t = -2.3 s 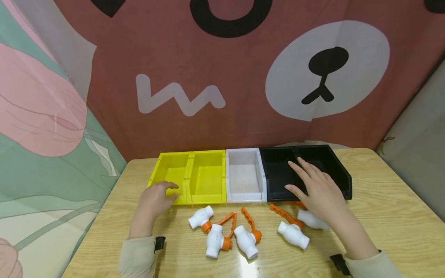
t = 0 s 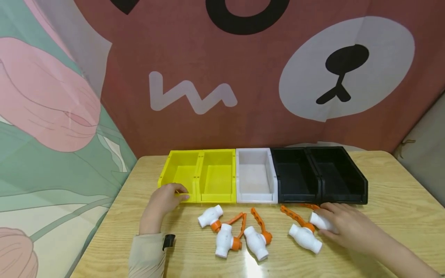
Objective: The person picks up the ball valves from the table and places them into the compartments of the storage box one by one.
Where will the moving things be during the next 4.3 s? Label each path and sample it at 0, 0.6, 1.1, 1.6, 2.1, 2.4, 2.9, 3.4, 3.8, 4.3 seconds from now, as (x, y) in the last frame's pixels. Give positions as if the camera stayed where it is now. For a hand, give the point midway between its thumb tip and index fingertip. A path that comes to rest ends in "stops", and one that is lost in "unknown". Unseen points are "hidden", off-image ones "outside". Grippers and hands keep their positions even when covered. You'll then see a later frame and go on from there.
white ball valve with orange handle: (325, 220) (330, 222) (334, 226) (336, 221) (337, 205) (340, 191) (344, 177) (340, 170) (335, 169) (329, 170)
right hand: (319, 225) (324, 229) (329, 232) (331, 227) (335, 210) (340, 197) (342, 182) (339, 174) (335, 172) (331, 173)

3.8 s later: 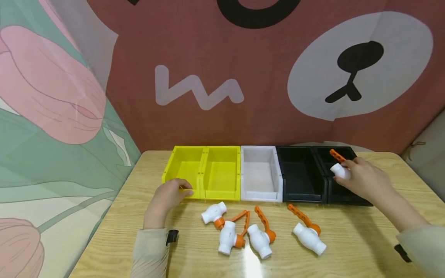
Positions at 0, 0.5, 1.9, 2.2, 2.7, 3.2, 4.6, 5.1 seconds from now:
white ball valve with orange handle: (343, 169) (336, 171) (337, 179) stops
right hand: (342, 173) (337, 174) (339, 176) (340, 180) (333, 197) (323, 211) (300, 236) (301, 243)

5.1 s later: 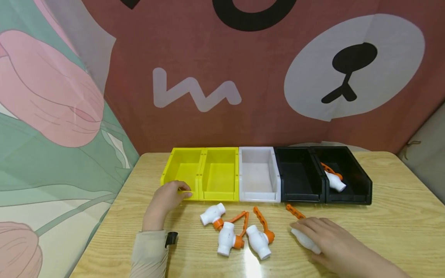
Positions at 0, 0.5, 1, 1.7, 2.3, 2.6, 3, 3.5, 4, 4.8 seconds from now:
white ball valve with orange handle: (307, 235) (307, 235) (307, 235) (306, 237) (309, 235) (311, 230) (313, 216) (313, 199) (309, 191) (302, 180)
right hand: (300, 243) (300, 243) (299, 240) (300, 241) (302, 239) (303, 232) (306, 215) (307, 199) (303, 191) (296, 181)

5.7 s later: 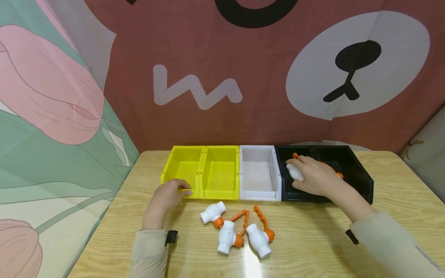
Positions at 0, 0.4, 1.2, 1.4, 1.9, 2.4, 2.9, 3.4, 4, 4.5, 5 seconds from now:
right hand: (293, 173) (291, 172) (289, 175) (289, 175) (289, 177) (289, 175) (291, 173) (292, 175) (297, 180) (306, 182) (318, 185)

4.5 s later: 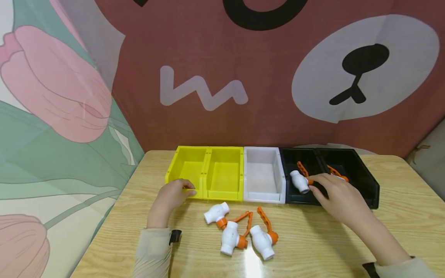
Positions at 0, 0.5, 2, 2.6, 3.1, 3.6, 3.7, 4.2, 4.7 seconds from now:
left hand: (196, 192) (196, 192) (196, 192) (197, 190) (198, 179) (203, 172) (203, 171) (205, 171) (222, 182)
right hand: (311, 185) (323, 188) (346, 198) (344, 201) stops

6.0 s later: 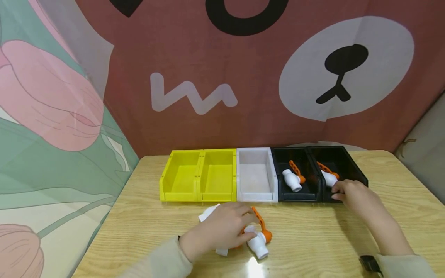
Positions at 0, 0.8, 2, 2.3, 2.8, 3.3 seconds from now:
white ball valve with orange handle: (259, 239) (259, 239) (262, 242) (262, 242) (260, 220) (257, 196)
left hand: (259, 230) (264, 246) (265, 249) (266, 246) (263, 224) (259, 199)

